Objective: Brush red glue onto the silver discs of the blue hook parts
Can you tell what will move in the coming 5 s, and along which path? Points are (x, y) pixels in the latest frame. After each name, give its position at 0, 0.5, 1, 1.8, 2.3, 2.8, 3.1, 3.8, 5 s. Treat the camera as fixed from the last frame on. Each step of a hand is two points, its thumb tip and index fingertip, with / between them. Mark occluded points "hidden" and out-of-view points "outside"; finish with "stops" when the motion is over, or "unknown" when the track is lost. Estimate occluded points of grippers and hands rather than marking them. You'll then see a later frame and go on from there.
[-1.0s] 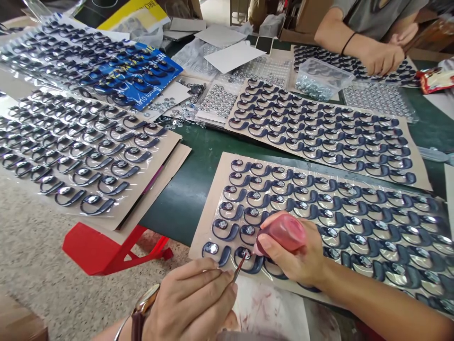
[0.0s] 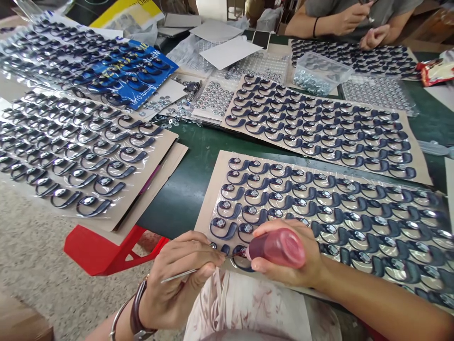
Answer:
red glue squeeze bottle: (278, 247) (281, 229) (287, 196) (279, 211) (279, 209) (280, 204) (284, 202) (284, 203) (329, 173)
thin metal-handled brush: (197, 270) (195, 271) (221, 268) (239, 240) (240, 239) (240, 240) (239, 239) (238, 237) (227, 247)
left hand: (209, 265)/(222, 265) (207, 267)/(221, 266) (217, 284)/(228, 275) (241, 276)/(242, 257) (239, 275)/(241, 258) (241, 274)/(240, 257) (239, 273)/(240, 259) (230, 270)/(240, 254) (222, 256)/(239, 250)
right hand: (253, 263)/(259, 238) (259, 235)/(260, 226) (278, 212)/(275, 210) (257, 223)/(262, 205) (260, 217)/(264, 205) (259, 211)/(262, 201) (263, 209)/(266, 200) (265, 209)/(266, 204) (328, 167)/(312, 176)

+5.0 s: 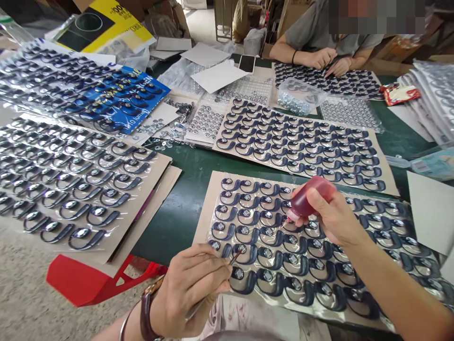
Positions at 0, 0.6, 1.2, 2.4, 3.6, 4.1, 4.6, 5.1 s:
red glue squeeze bottle: (310, 198) (271, 207) (268, 206) (273, 204) (268, 215) (273, 187) (267, 192) (272, 189)
thin metal-handled brush: (223, 275) (238, 242) (239, 242) (241, 238) (212, 238) (237, 223) (243, 223) (242, 223)
left hand: (219, 285)/(234, 277) (240, 272)/(243, 254) (242, 274)/(243, 257) (241, 268)/(243, 254) (221, 236)/(234, 235) (236, 245)/(243, 231) (243, 253)/(247, 237) (245, 250)/(248, 237)
right hand: (309, 194)/(296, 200) (256, 216)/(257, 205) (253, 214)/(255, 206) (257, 210)/(258, 204) (252, 225)/(256, 214) (259, 194)/(262, 187) (253, 199)/(255, 192) (258, 193)/(261, 189)

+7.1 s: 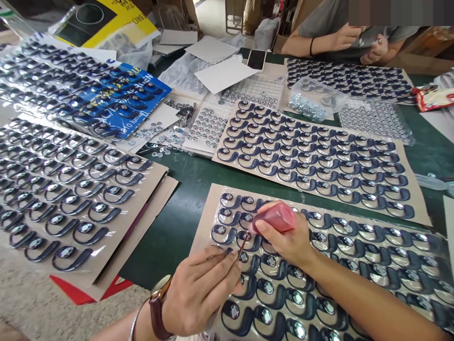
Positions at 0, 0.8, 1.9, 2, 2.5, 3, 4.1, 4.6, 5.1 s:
red glue squeeze bottle: (275, 218) (281, 197) (279, 197) (280, 197) (280, 195) (281, 197) (286, 178) (275, 180) (275, 180)
thin metal-handled brush: (240, 253) (241, 234) (243, 232) (243, 232) (244, 232) (241, 230) (239, 215) (246, 211) (246, 212)
left hand: (234, 284)/(243, 269) (240, 262)/(248, 247) (243, 260)/(250, 246) (243, 259)/(250, 245) (241, 259)/(249, 245) (235, 249)/(250, 239) (235, 231)/(248, 223) (249, 236)/(254, 223) (250, 237)/(255, 224)
right hand: (258, 225)/(261, 215) (264, 200)/(268, 195) (263, 199)/(266, 196) (264, 199)/(266, 197) (263, 198)/(265, 198) (264, 199)/(266, 201) (268, 180)/(270, 182) (260, 184)/(262, 180) (261, 182)/(262, 181)

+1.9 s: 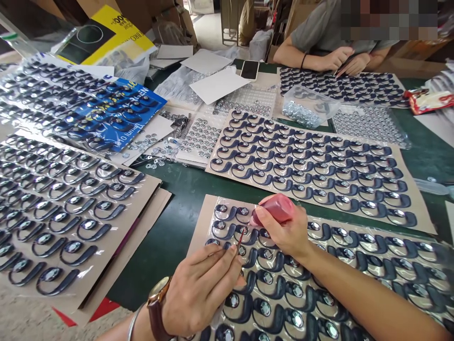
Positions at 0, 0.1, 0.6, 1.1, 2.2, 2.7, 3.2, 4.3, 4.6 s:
red glue squeeze bottle: (274, 209) (274, 209) (274, 208) (275, 210) (279, 191) (269, 191) (269, 191) (274, 190) (275, 191)
thin metal-handled brush: (237, 248) (237, 248) (237, 248) (234, 247) (232, 231) (240, 226) (240, 226) (239, 226) (234, 227)
left hand: (237, 280)/(244, 264) (236, 279)/(244, 264) (235, 279)/(243, 263) (228, 269)/(242, 258) (228, 248)/(240, 239) (242, 253)/(248, 239) (244, 255)/(249, 240) (237, 249)/(246, 237) (231, 240)/(244, 233)
right hand: (257, 212)/(261, 209) (258, 212)/(261, 210) (257, 211)/(260, 211) (258, 212)/(260, 214) (261, 193)/(264, 195) (254, 196)/(256, 192) (255, 194)/(257, 193) (260, 191)/(265, 199) (260, 192)/(265, 199)

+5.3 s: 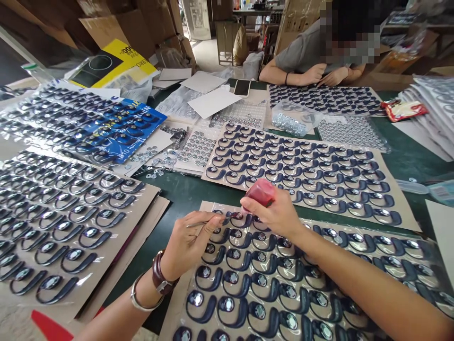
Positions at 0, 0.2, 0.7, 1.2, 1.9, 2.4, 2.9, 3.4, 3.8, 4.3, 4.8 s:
red glue squeeze bottle: (260, 194) (288, 190) (288, 200) (288, 199) (290, 198) (294, 197) (292, 198) (292, 198) (288, 201) (297, 216) (289, 220)
thin metal-handled brush: (207, 222) (232, 232) (260, 230) (261, 231) (260, 231) (260, 231) (261, 230) (256, 228) (237, 226) (259, 252) (261, 253)
left hand: (216, 223)/(225, 220) (234, 241)/(244, 235) (265, 254)/(270, 240) (264, 257)/(269, 243) (262, 256)/(268, 244) (263, 256)/(269, 243) (264, 254)/(270, 242) (252, 243)/(266, 236) (245, 226)/(254, 225) (259, 278)/(267, 265) (262, 289)/(269, 270)
right hand: (246, 201)/(251, 202) (271, 196)/(272, 196) (272, 205)/(274, 200) (274, 203)/(275, 200) (278, 199)/(277, 199) (280, 197)/(280, 199) (278, 198)/(281, 203) (278, 199)/(280, 205) (274, 206)/(275, 203) (280, 219)/(281, 216) (273, 226)/(276, 218)

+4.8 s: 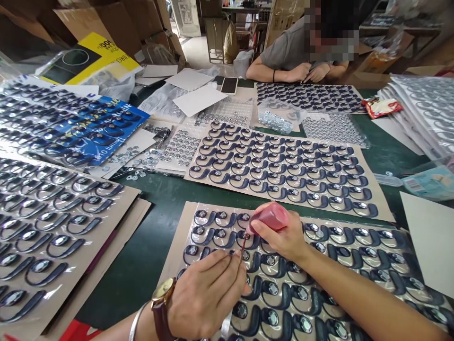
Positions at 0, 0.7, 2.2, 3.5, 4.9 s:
red glue squeeze bottle: (270, 218) (275, 214) (271, 218) (273, 233) (274, 236)
thin metal-handled brush: (242, 253) (242, 252) (213, 256) (241, 276) (229, 277)
left hand: (242, 289)/(249, 270) (242, 286)/(249, 269) (223, 253)/(234, 252) (238, 325)/(245, 302) (222, 294)/(239, 286)
right hand: (254, 225)/(257, 216) (261, 217)/(263, 214) (255, 225)/(256, 220) (256, 240)/(259, 235) (258, 241)/(259, 239)

